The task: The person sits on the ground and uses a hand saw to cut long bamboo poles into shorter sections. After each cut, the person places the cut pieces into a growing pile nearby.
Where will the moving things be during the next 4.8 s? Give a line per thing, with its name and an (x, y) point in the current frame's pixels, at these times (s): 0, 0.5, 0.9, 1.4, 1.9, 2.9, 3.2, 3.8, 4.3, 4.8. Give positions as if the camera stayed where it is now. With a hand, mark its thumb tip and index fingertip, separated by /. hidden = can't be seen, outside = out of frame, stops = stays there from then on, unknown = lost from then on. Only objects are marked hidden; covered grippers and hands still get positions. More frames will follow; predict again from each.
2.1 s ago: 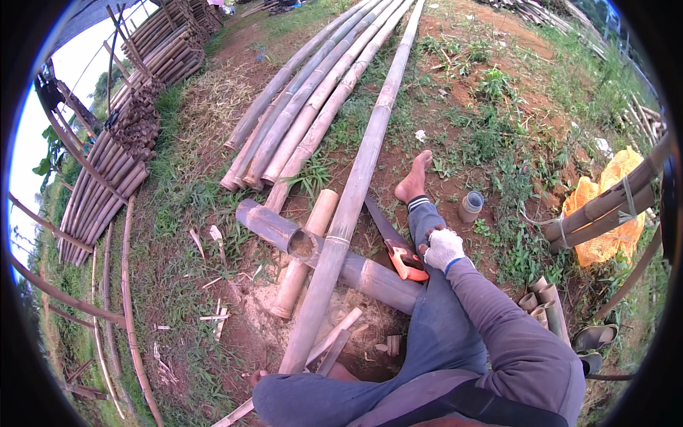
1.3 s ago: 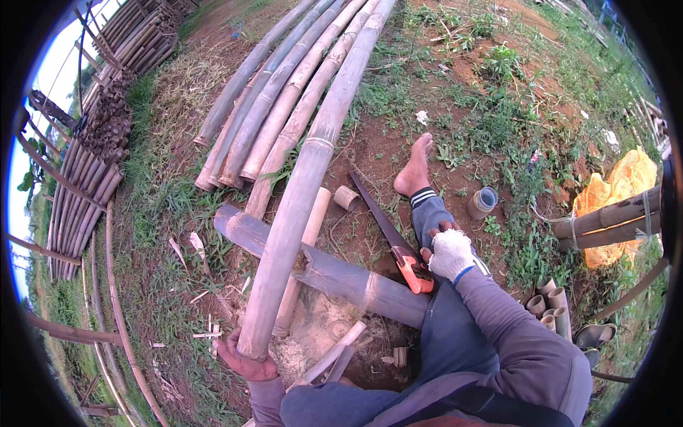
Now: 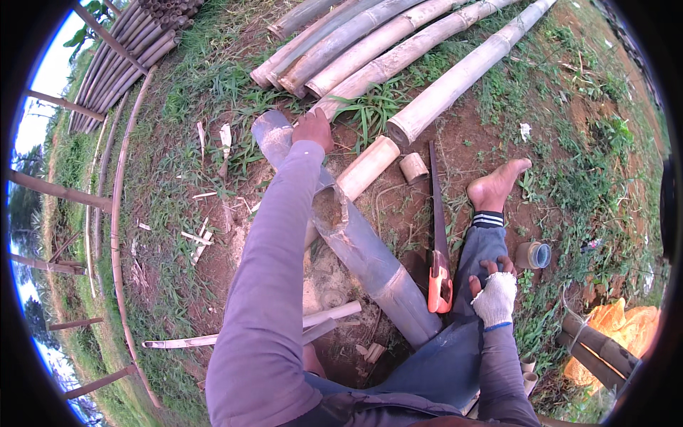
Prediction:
long mottled bamboo pole with tapered end: (397, 58) (396, 67) (407, 90) (413, 90) (410, 89) (392, 74) (430, 69) (463, 43) (477, 1) outside
left hand: (328, 142)/(316, 114) (321, 132)/(307, 112) (345, 159)/(333, 138) (319, 146)/(310, 124) (340, 166)/(329, 144) (366, 117)/(343, 93) (359, 128)/(345, 112) (357, 137)/(345, 114) (327, 88)/(311, 51) (336, 21)/outside

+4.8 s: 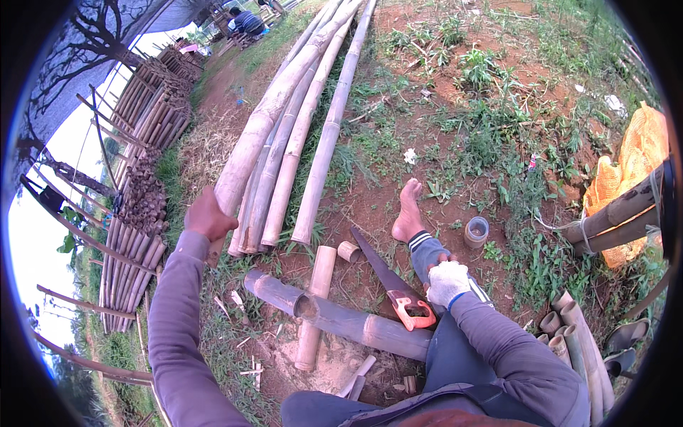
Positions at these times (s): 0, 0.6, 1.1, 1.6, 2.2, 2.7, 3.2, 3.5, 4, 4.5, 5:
long mottled bamboo pole with tapered end: (267, 112) (320, 126) (342, 170) (305, 259) (305, 262) (296, 309) (300, 258) (307, 305) (304, 315) (290, 405) (290, 405)
pale split bamboo strip: (355, 380) (355, 380) (355, 380) (355, 380) (355, 380) (355, 380) (355, 380) (355, 380) (355, 380) (355, 380) outside
left hand: (232, 222)/(213, 193) (310, 262)/(292, 224) (337, 337)/(309, 293) outside/(278, 418) (306, 425)/(283, 415) (310, 400)/(278, 384) (313, 353)/(303, 334) (308, 421)/(297, 402) outside (343, 419)/(328, 413) (338, 422)/(333, 417)
right hand: (430, 291)/(434, 274) (427, 289)/(431, 270) (423, 289)/(427, 271) (424, 293)/(430, 276) (419, 294)/(427, 278) (424, 289)/(431, 274) (422, 301)/(426, 285) (427, 304)/(433, 288) (423, 304)/(424, 290) (364, 376)/(362, 366) (368, 386)/(362, 374)

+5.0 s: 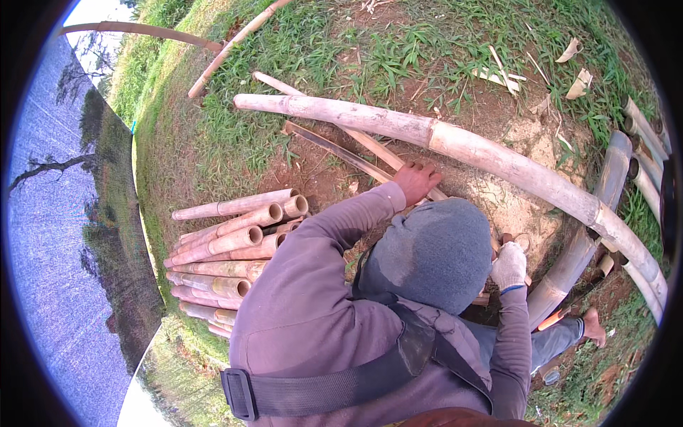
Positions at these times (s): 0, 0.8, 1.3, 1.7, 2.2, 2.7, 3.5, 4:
pale split bamboo strip: (374, 146) (390, 180) (391, 184) (376, 173) (374, 136) (379, 136) (509, 172) (492, 158)
hand saw with orange handle: (560, 312) (560, 312) (560, 312) (560, 312) (560, 312) (560, 312) (560, 312) (573, 300)
left hand: (428, 186)/(434, 178) (465, 241)/(463, 238) (479, 229)/(481, 222) (443, 204)/(444, 186) (440, 169)/(439, 147) (443, 168)/(443, 149) (479, 172)/(491, 153) (472, 161)/(485, 141)
right hand: (488, 251)/(502, 243) (523, 285)/(534, 294) (563, 266)/(576, 259) (555, 251)/(564, 235) (552, 218)/(560, 196) (549, 215)/(560, 192) (540, 210)/(561, 194) (550, 308)/(551, 313)

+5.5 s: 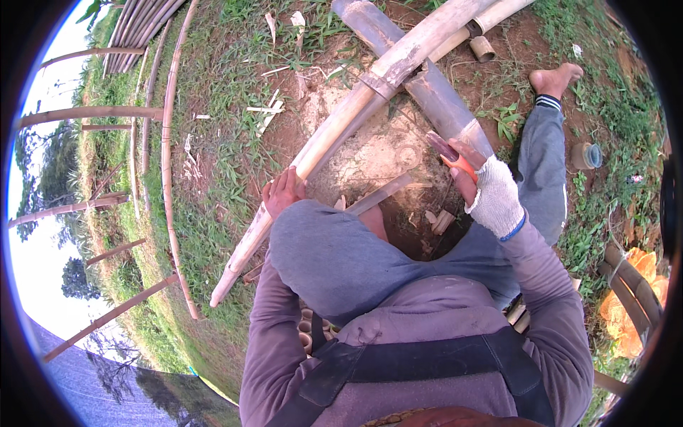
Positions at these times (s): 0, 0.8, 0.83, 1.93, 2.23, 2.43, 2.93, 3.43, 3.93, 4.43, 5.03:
long mottled bamboo pole with tapered end: (392, 68) (392, 68) (392, 68) (361, 101) (359, 103) (359, 105) (360, 104) (357, 104) (356, 105) (360, 101) (362, 102)
pale split bamboo strip: (299, 171) (310, 196) (312, 202) (264, 280) stops
hand saw with orange handle: (422, 126) (406, 124) (402, 122) (393, 115) (411, 132) (427, 143) (446, 165) (445, 166) (425, 147) (405, 120) (430, 150)
left hand: (304, 184)/(291, 167) (312, 201)/(301, 188) (315, 208)/(303, 196) (330, 167)/(313, 144) stops
right hand: (458, 174)/(457, 144) (442, 177)/(446, 135) (442, 182)/(446, 136) (437, 165)/(440, 141) (454, 185)/(457, 159) (466, 196)/(470, 171) (481, 232)/(486, 204) (478, 233)/(484, 208) (465, 207)/(471, 181) (446, 174)/(450, 153) (468, 212)/(475, 187)

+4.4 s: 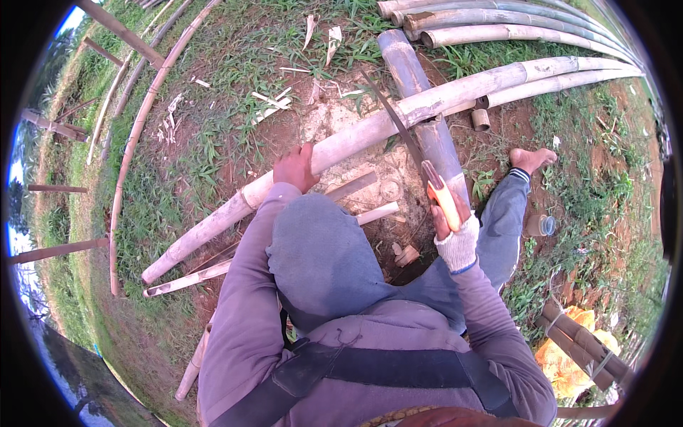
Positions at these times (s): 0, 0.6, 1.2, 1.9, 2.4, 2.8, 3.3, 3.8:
long mottled bamboo pole with tapered end: (374, 127) (376, 128) (416, 110) (459, 98) (426, 111) (392, 122) (376, 129) (375, 129)
hand saw with orange handle: (417, 155) (427, 187) (432, 193) (410, 137) (402, 124) (426, 182) (440, 205) (436, 197)
right hand: (436, 209)/(444, 192) (445, 245)/(456, 225) (441, 250)/(455, 230) (407, 170)/(417, 155) (396, 156)/(410, 160) (440, 243)/(445, 233) (462, 267)/(462, 261) (452, 247)/(454, 243)

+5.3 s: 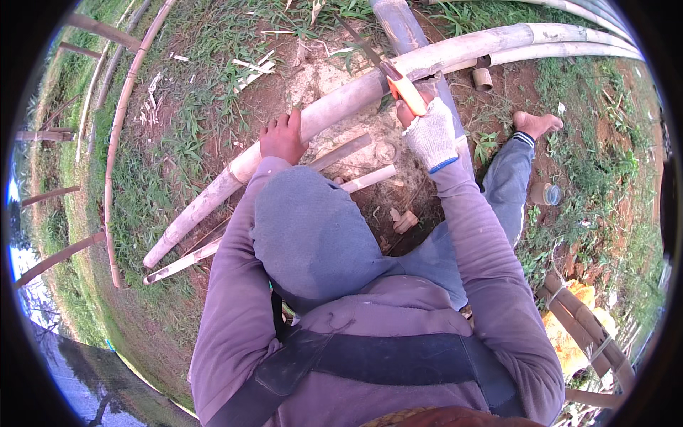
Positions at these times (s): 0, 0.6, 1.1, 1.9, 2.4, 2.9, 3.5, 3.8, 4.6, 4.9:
hand saw with orange handle: (384, 66) (386, 72) (386, 68) (424, 150) (378, 66) (418, 128) (412, 125) (420, 150) (421, 156) (398, 109)
right hand: (400, 102)/(409, 103) (405, 118)/(414, 118) (402, 107)/(411, 109) (443, 208)/(444, 204) (391, 89)/(400, 82) (451, 179)/(454, 155) (433, 171)/(439, 148) (441, 202)/(449, 176) (442, 210)/(449, 185) (411, 152)/(420, 132)

